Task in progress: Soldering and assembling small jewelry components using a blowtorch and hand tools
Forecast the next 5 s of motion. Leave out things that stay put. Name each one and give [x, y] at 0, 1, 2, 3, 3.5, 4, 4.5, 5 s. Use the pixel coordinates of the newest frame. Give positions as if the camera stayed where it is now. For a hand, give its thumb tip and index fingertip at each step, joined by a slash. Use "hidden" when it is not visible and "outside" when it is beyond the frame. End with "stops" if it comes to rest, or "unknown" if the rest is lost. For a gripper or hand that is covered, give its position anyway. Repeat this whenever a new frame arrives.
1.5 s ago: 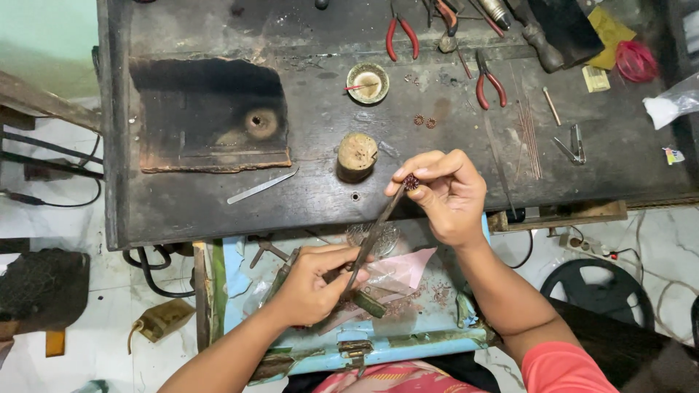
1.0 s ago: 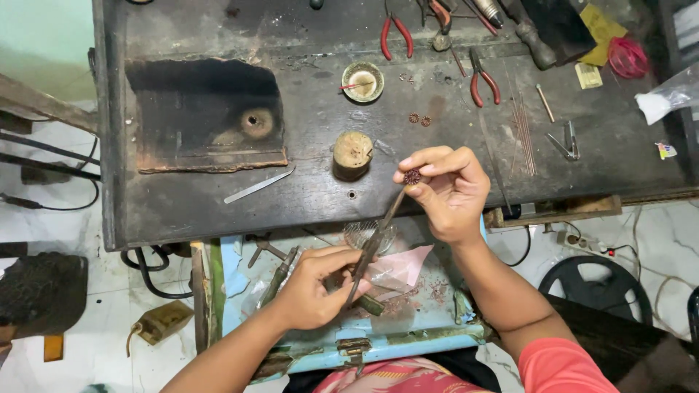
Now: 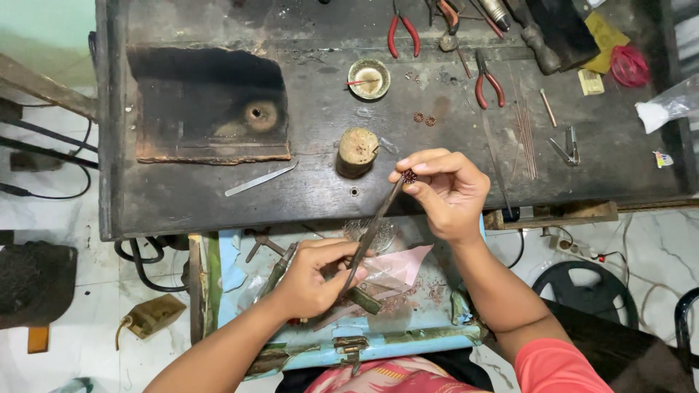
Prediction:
right hand: [407, 184]/[419, 173] [432, 183]/[427, 170] [412, 183]/[413, 163] stops

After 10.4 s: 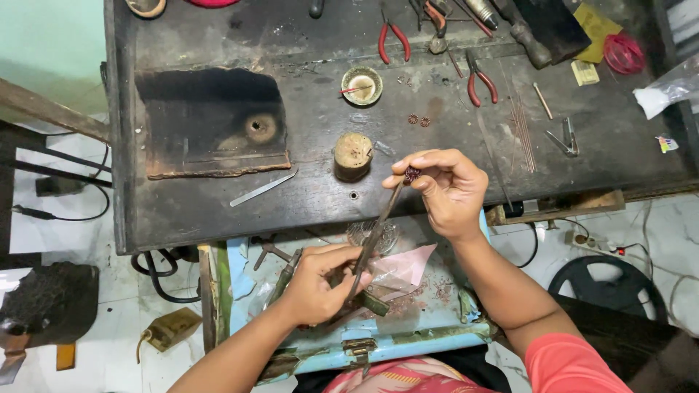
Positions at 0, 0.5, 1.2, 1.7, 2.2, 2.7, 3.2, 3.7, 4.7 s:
right hand: [418, 183]/[415, 167] [411, 186]/[404, 171] [407, 186]/[402, 172] [414, 187]/[410, 172] [415, 184]/[411, 169] [407, 184]/[403, 169] [406, 186]/[403, 171] [409, 186]/[406, 170] [413, 185]/[409, 170]

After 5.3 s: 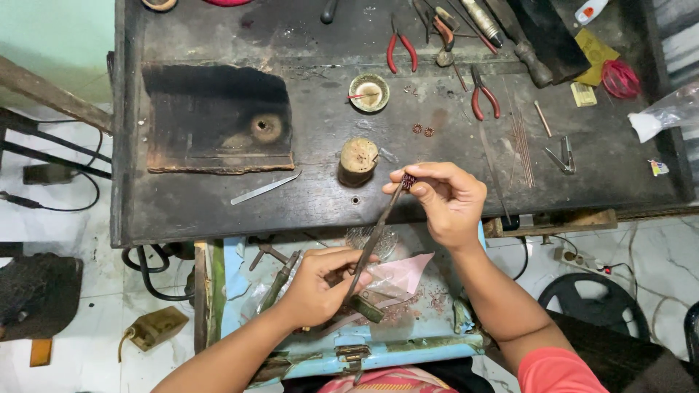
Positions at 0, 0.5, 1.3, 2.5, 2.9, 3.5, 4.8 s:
long metal scissors: [372, 239] [370, 240] [372, 240] [382, 237] [390, 232] [380, 239] [378, 233]
small copper wire coil: [407, 181] [404, 179] [408, 180] [423, 176] [432, 171] [419, 179] [420, 179]
left hand: [370, 274]/[378, 262] [370, 274]/[377, 269] [371, 278]/[378, 262] [380, 271]/[386, 262] [392, 263]/[396, 254] [377, 268]/[385, 260] [375, 265]/[376, 259]
right hand: [414, 186]/[410, 174] [411, 183]/[408, 173] [419, 182]/[409, 168] [430, 179]/[422, 165] [440, 176]/[430, 160] [424, 187]/[423, 173] [427, 187]/[421, 170]

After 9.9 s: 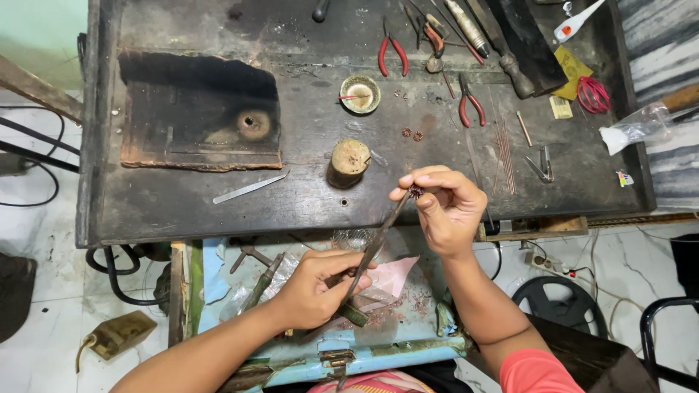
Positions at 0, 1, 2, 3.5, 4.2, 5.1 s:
long metal scissors: [374, 246] [304, 205] [293, 191] [286, 188] stops
red-handled pliers: [391, 50] [391, 50] [391, 50] [391, 50] [400, 45] [347, 247]
left hand: [367, 278]/[374, 269] [321, 228]/[320, 219] [290, 214]/[280, 201] [346, 236]/[346, 226] [344, 234]/[347, 223] [326, 232]/[347, 214]
right hand: [423, 200]/[419, 183] [422, 193]/[414, 182] [366, 268]/[359, 268] [397, 80]/[401, 76] [417, 43]/[416, 44] [373, 207]/[367, 196]

